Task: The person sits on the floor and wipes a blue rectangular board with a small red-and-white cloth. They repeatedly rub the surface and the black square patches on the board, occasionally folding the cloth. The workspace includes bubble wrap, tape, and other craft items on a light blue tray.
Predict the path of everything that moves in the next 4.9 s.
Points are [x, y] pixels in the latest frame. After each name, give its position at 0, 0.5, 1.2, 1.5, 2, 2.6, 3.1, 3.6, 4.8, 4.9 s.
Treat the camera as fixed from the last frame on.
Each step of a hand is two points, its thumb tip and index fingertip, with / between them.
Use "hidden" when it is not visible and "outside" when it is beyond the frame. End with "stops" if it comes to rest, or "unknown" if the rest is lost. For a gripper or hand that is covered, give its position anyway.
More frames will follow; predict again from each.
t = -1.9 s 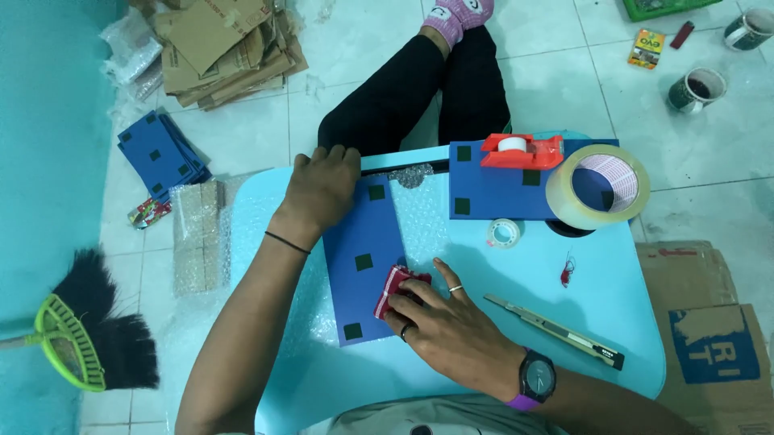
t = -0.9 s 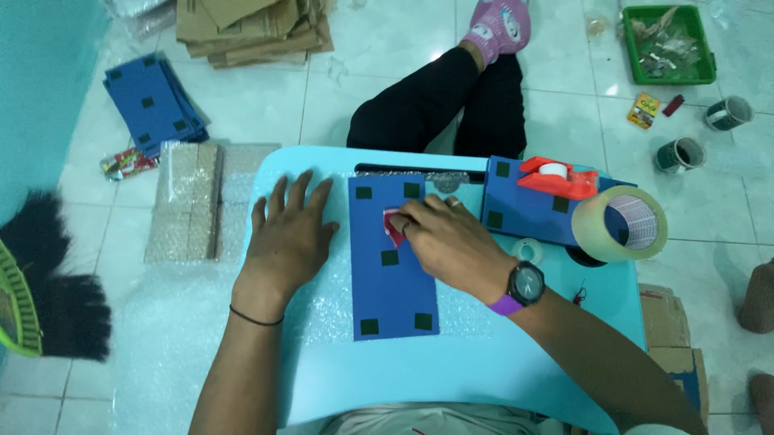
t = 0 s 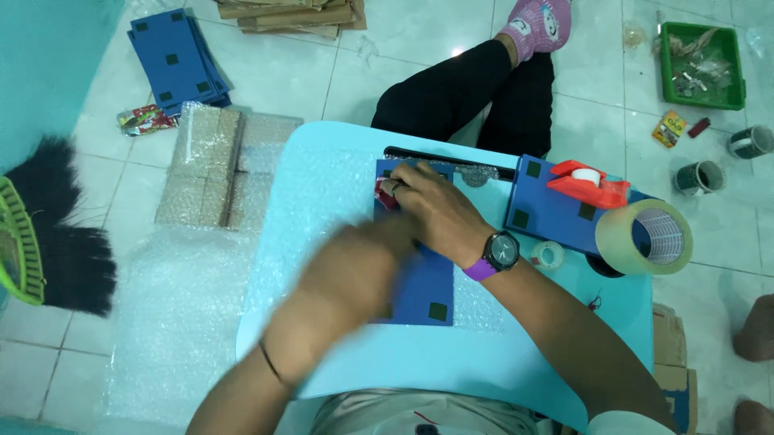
small red-and-white cloth: [385, 193] [372, 230] [370, 263] [382, 216] [385, 222] [391, 205] [400, 203] [400, 196] [397, 231] [401, 234]
left hand: [422, 285]/[426, 264] [556, 434]/outside outside outside [366, 167]/[383, 137] [369, 166]/[372, 137] [367, 171]/[374, 136] [375, 179]/[362, 138] [367, 171]/[371, 137] [367, 171]/[372, 137]
right hand: [397, 200]/[399, 203] [390, 230]/[366, 227] [378, 269]/[379, 283] [388, 225]/[385, 232] [384, 245]/[392, 249] [393, 217]/[404, 224] [404, 213]/[397, 230] [405, 212]/[406, 219] [402, 252]/[405, 258] [406, 256]/[408, 260]

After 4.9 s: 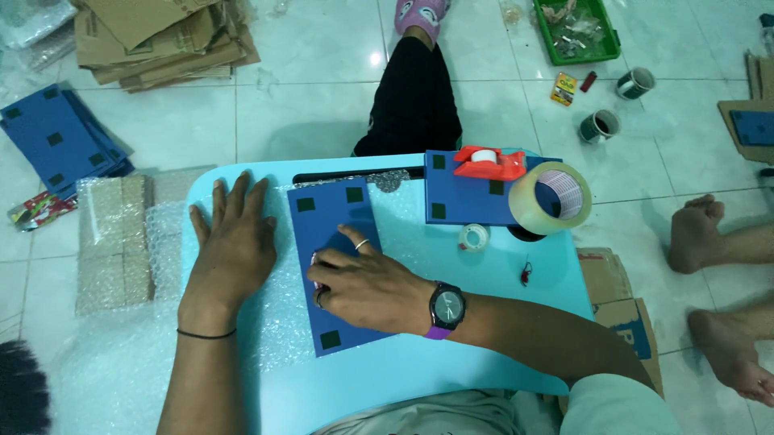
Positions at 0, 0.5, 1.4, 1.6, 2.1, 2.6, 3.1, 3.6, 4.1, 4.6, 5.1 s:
small red-and-white cloth: [316, 275] [342, 284] [325, 275] [324, 278] [325, 279] [323, 281] [321, 277] [330, 263] [352, 249] [338, 270] [332, 281]
left hand: [266, 221]/[265, 185] [271, 219]/[264, 185] [290, 216]/[266, 185] stops
right hand: [325, 296]/[330, 299] [359, 280]/[354, 279] [342, 274]/[340, 276] [340, 273]/[348, 282] [337, 276]/[351, 287] [335, 275]/[354, 286] [333, 271]/[331, 269] [338, 267]/[334, 265] [362, 248]/[351, 245] [351, 273]/[341, 271] [343, 278]/[348, 280]

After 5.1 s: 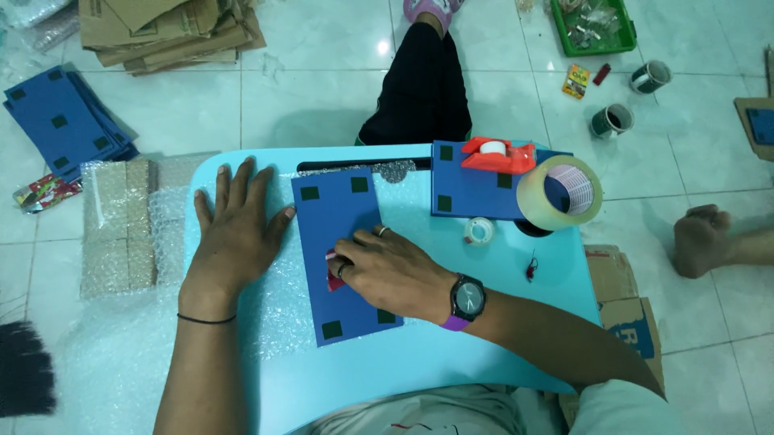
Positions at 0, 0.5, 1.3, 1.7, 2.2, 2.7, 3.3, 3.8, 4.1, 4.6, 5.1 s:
small red-and-white cloth: [334, 272] [348, 279] [360, 243] [357, 253] [347, 237] [352, 236] [336, 231] [365, 243] [373, 270] [370, 264] [365, 259]
left hand: [291, 207]/[270, 174] [289, 211]/[269, 177] [285, 213]/[267, 176] [286, 213]/[266, 177] [286, 214]/[266, 178] [286, 213]/[266, 176] [286, 214]/[267, 179] [287, 216]/[267, 181] [286, 216]/[267, 180] [286, 212]/[267, 178] [280, 219]/[265, 180]
right hand: [345, 269]/[350, 272] [359, 277]/[379, 286] [374, 246]/[371, 245] [370, 252]/[372, 255] [359, 229]/[368, 244] [361, 239]/[357, 237] [343, 231]/[343, 235] [375, 248]/[378, 244] [384, 282]/[380, 284] [381, 277]/[378, 284] [380, 282]/[385, 283]

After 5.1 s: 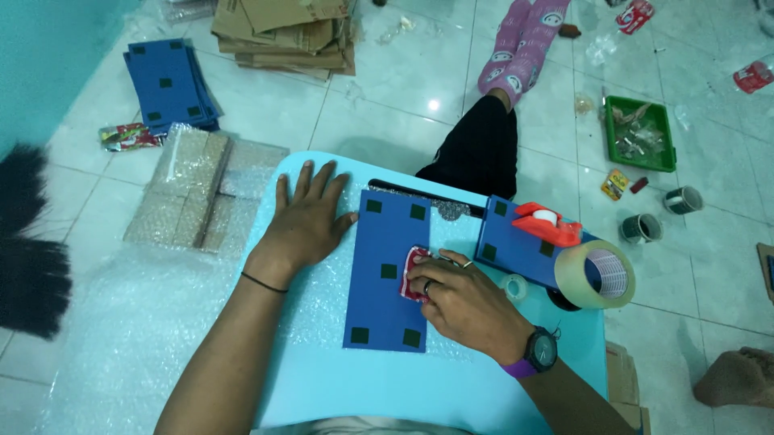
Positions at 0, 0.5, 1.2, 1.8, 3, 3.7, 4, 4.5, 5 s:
small red-and-white cloth: [414, 273] [408, 281] [407, 304] [395, 291] [400, 348] [385, 338] [369, 330] [352, 324] [396, 323]
right hand: [423, 298]/[424, 301] [430, 298]/[405, 284] [410, 311]/[414, 303] [420, 297]/[391, 274] [413, 359]/[395, 363] [403, 345]/[386, 353] [382, 334]/[367, 340] [366, 335]/[366, 343] [405, 323]/[406, 339]

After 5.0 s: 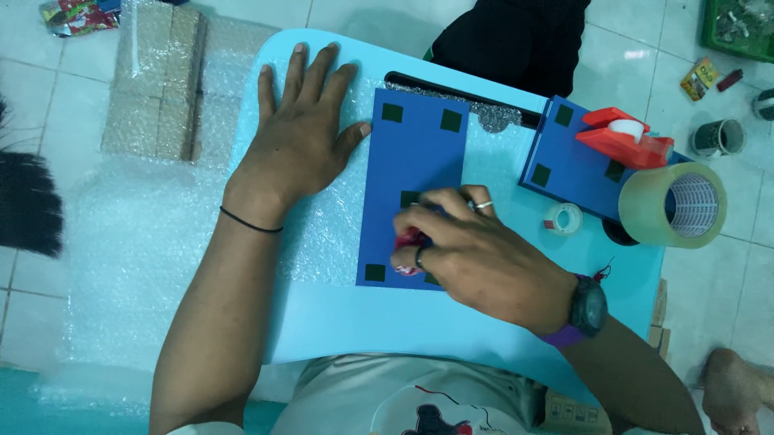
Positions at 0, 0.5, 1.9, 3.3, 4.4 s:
small red-and-white cloth: [408, 254] [396, 280] [447, 260] [429, 207] [452, 99]
right hand: [418, 254]/[419, 273] [413, 273]/[410, 277] [461, 256]/[443, 266] [447, 204]/[437, 207] [459, 102]/[461, 98]

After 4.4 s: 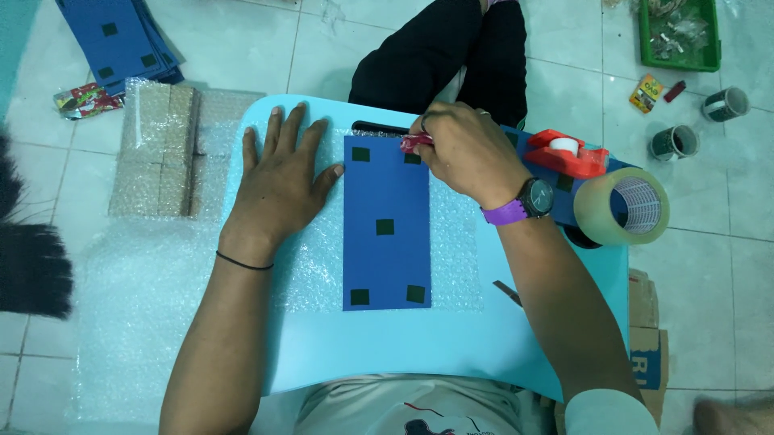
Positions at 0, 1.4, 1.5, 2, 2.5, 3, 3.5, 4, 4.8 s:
small red-and-white cloth: [414, 143] [353, 167] [345, 169] [361, 142] [346, 141] [339, 159] [357, 133] [386, 151] [425, 152]
left hand: [342, 166]/[326, 125] [335, 165]/[323, 128] [333, 165]/[321, 127] [324, 166]/[318, 128] [325, 168]/[319, 130] [327, 167]/[322, 129] [329, 170]/[322, 126] stops
right hand: [420, 145]/[422, 141] [358, 169]/[367, 172] [353, 170]/[362, 174] [366, 142]/[370, 139] [355, 143]/[364, 146] [346, 147]/[355, 164] [364, 134]/[353, 125] [389, 153]/[380, 147] [425, 155]/[419, 151]

